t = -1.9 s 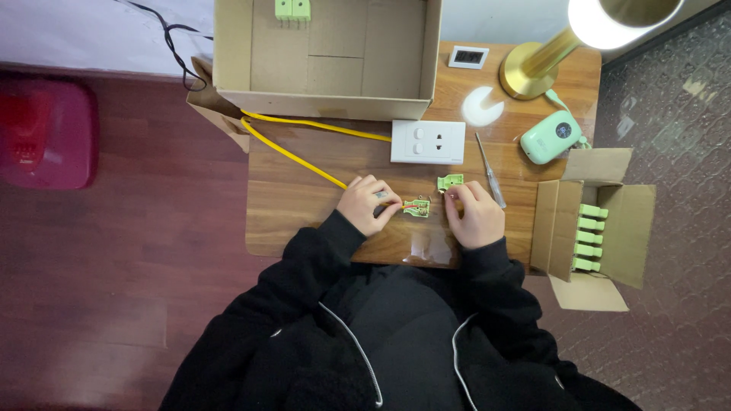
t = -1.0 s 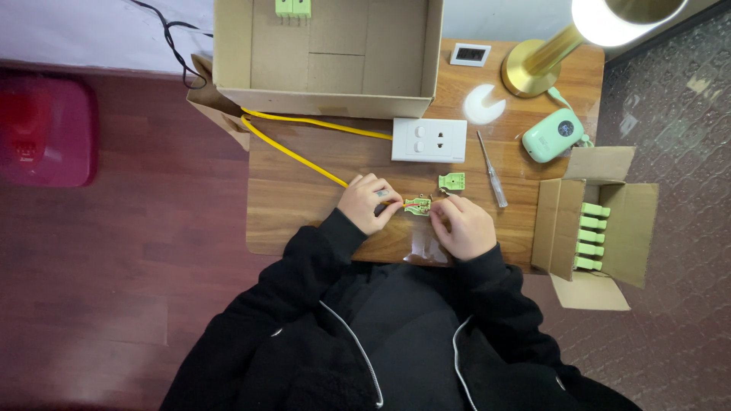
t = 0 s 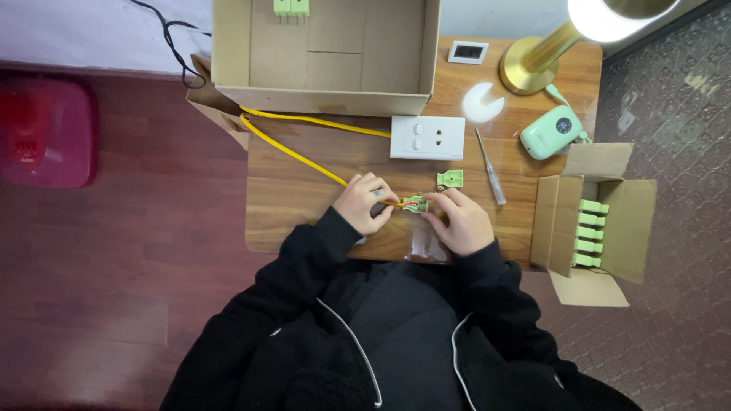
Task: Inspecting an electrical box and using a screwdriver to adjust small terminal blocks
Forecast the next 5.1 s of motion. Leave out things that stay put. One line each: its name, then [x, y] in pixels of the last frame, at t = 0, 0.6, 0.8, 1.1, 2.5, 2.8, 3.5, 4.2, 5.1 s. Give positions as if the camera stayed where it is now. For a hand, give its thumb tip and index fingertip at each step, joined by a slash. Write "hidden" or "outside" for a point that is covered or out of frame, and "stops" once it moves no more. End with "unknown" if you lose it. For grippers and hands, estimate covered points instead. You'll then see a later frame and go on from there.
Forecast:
left hand: [394, 209]/[394, 203] [415, 174]/[416, 174] [416, 172]/[420, 169] [407, 172]/[411, 170] [411, 212]/[411, 195] stops
right hand: [426, 214]/[425, 197] [425, 213]/[426, 198] [425, 213]/[426, 198] [425, 214]/[426, 197] [428, 208]/[429, 206] [442, 198]/[443, 196] [448, 194]/[449, 193] [425, 205]/[426, 201] [450, 186]/[450, 176]

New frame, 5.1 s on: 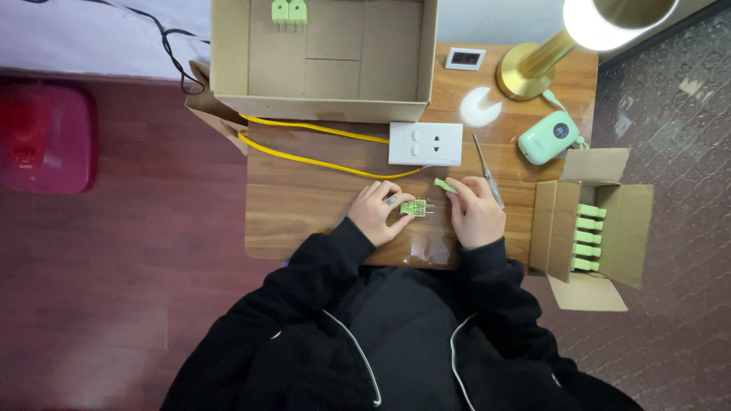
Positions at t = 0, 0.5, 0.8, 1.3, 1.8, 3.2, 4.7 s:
light green plug cover: [444, 185] [446, 187] [445, 188] [417, 208] stops
left hand: [412, 216]/[411, 200] [413, 217]/[412, 200] [412, 216]/[412, 199] [408, 219]/[415, 192] [409, 220]/[412, 196] [420, 198]/[412, 199] [409, 217]/[404, 215]
right hand: [449, 191]/[448, 182] [449, 193]/[451, 177] [442, 197]/[452, 180] [418, 220]/[423, 201] [417, 218]/[418, 201] [424, 221]/[426, 206] [421, 218]/[424, 202]

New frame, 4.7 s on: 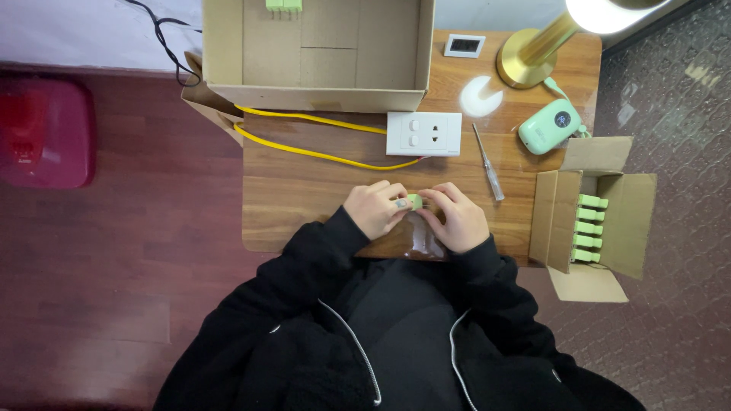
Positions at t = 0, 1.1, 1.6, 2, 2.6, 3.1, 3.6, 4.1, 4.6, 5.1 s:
light green plug body with prongs: [413, 202] [406, 179] stops
light green plug cover: [413, 201] [405, 178] [411, 176] stops
clear-handled screwdriver: [488, 164] [488, 164] [488, 164] [488, 164] [488, 164] [488, 167] [496, 179] [445, 215] [442, 211] [437, 205]
left hand: [406, 210]/[401, 208] [397, 190]/[402, 174] [405, 181]/[410, 173] [409, 187]/[411, 176] stops
right hand: [420, 210]/[422, 194] [429, 195]/[432, 190] [428, 193]/[428, 195] [420, 185]/[419, 188] [419, 182]/[419, 183] [485, 181]/[495, 171] [500, 190]/[508, 193] [461, 227]/[459, 221] [453, 220]/[453, 214] [434, 215]/[440, 199]

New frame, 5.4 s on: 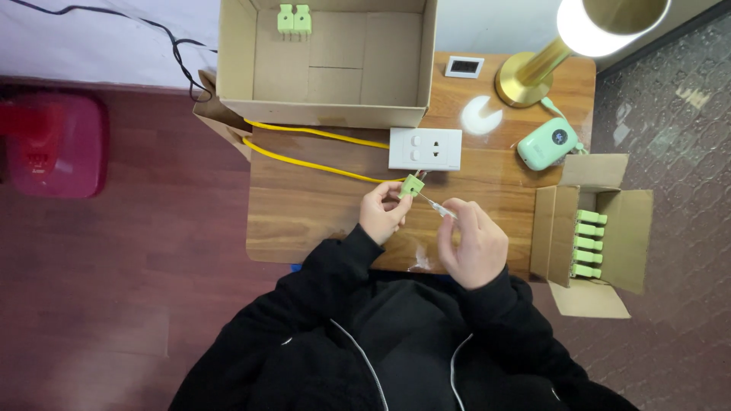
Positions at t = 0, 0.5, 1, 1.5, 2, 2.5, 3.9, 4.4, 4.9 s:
right hand: [449, 218]/[443, 205] [449, 219]/[446, 206] [444, 214]/[445, 197] [447, 219]/[441, 199] [447, 215]/[445, 188] [445, 215]/[449, 215] [445, 216]/[450, 218] [445, 219]/[452, 212] [447, 211]/[459, 224]

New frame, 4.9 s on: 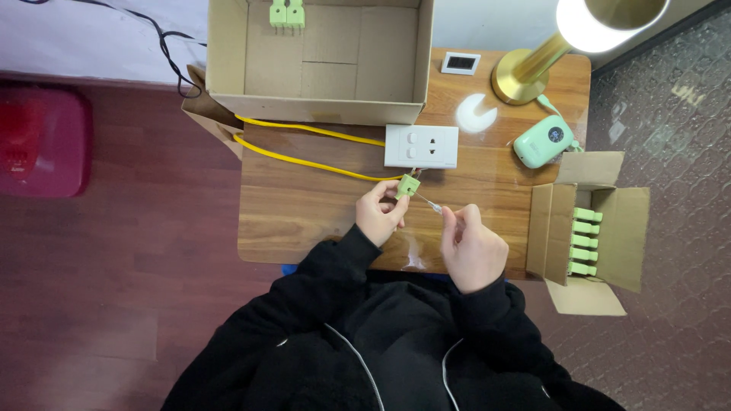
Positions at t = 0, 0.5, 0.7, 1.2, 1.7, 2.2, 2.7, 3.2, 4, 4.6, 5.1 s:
light green plug body with prongs: [408, 186] [408, 187] [408, 187] [407, 187] [409, 188] [408, 188] [410, 184] [408, 184] [385, 185] [511, 112] hidden
light green plug cover: [408, 185] [408, 186] [408, 186] [407, 186] [409, 187] [408, 187] [410, 183] [408, 183] [385, 185] [511, 112] hidden
clear-handled screwdriver: [434, 207] [443, 206] [444, 202] [436, 202] [444, 205] [446, 207] [462, 227] [474, 208] [471, 165] stops
left hand: [406, 197]/[406, 186] [407, 197]/[404, 186] [407, 198]/[405, 187] [404, 198]/[404, 186] [406, 200]/[405, 189] [406, 200]/[405, 189] [408, 195]/[405, 183] [408, 195]/[405, 183] [388, 193]/[386, 183] [505, 118]/[512, 99] [467, 125]/[469, 129]
right hand: [445, 211]/[457, 224] [445, 222]/[449, 218] [442, 220]/[448, 220] [441, 212]/[453, 227] [441, 222]/[445, 217] [446, 218]/[451, 216] [476, 219]/[484, 218] [477, 215]/[488, 209] [457, 174]/[461, 171] [438, 155]/[440, 148] [445, 159]/[447, 151]

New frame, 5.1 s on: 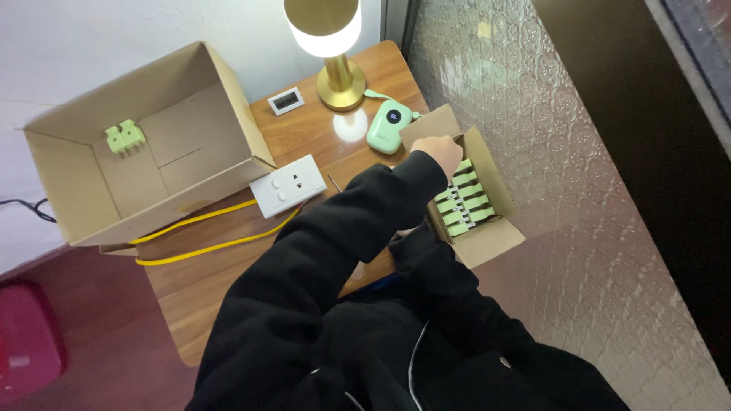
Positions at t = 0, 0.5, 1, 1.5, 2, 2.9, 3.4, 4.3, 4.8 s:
clear-handled screwdriver: [335, 183] [335, 183] [335, 183] [335, 183] [335, 183] [335, 183] [335, 183] [443, 229] [422, 225]
light green two-pin plug: [132, 134] [132, 134] [257, 76] [290, 61] [331, 74] [384, 231] [389, 235] [383, 224] [380, 223]
left hand: [442, 161]/[445, 163] [447, 149]/[452, 143] [285, 75]/[286, 75] [294, 71]/[287, 64] [326, 88]/[325, 75] [391, 240]/[391, 229] [394, 250]/[389, 233] [400, 242]/[394, 225] [400, 242]/[392, 228]
right hand: [425, 192]/[425, 185] [419, 183]/[418, 175] [470, 194]/[469, 190] [483, 203]/[480, 200] [480, 206]/[478, 202] [475, 215]/[472, 212] [464, 220]/[463, 216] [442, 225]/[455, 223] [410, 217]/[422, 216]

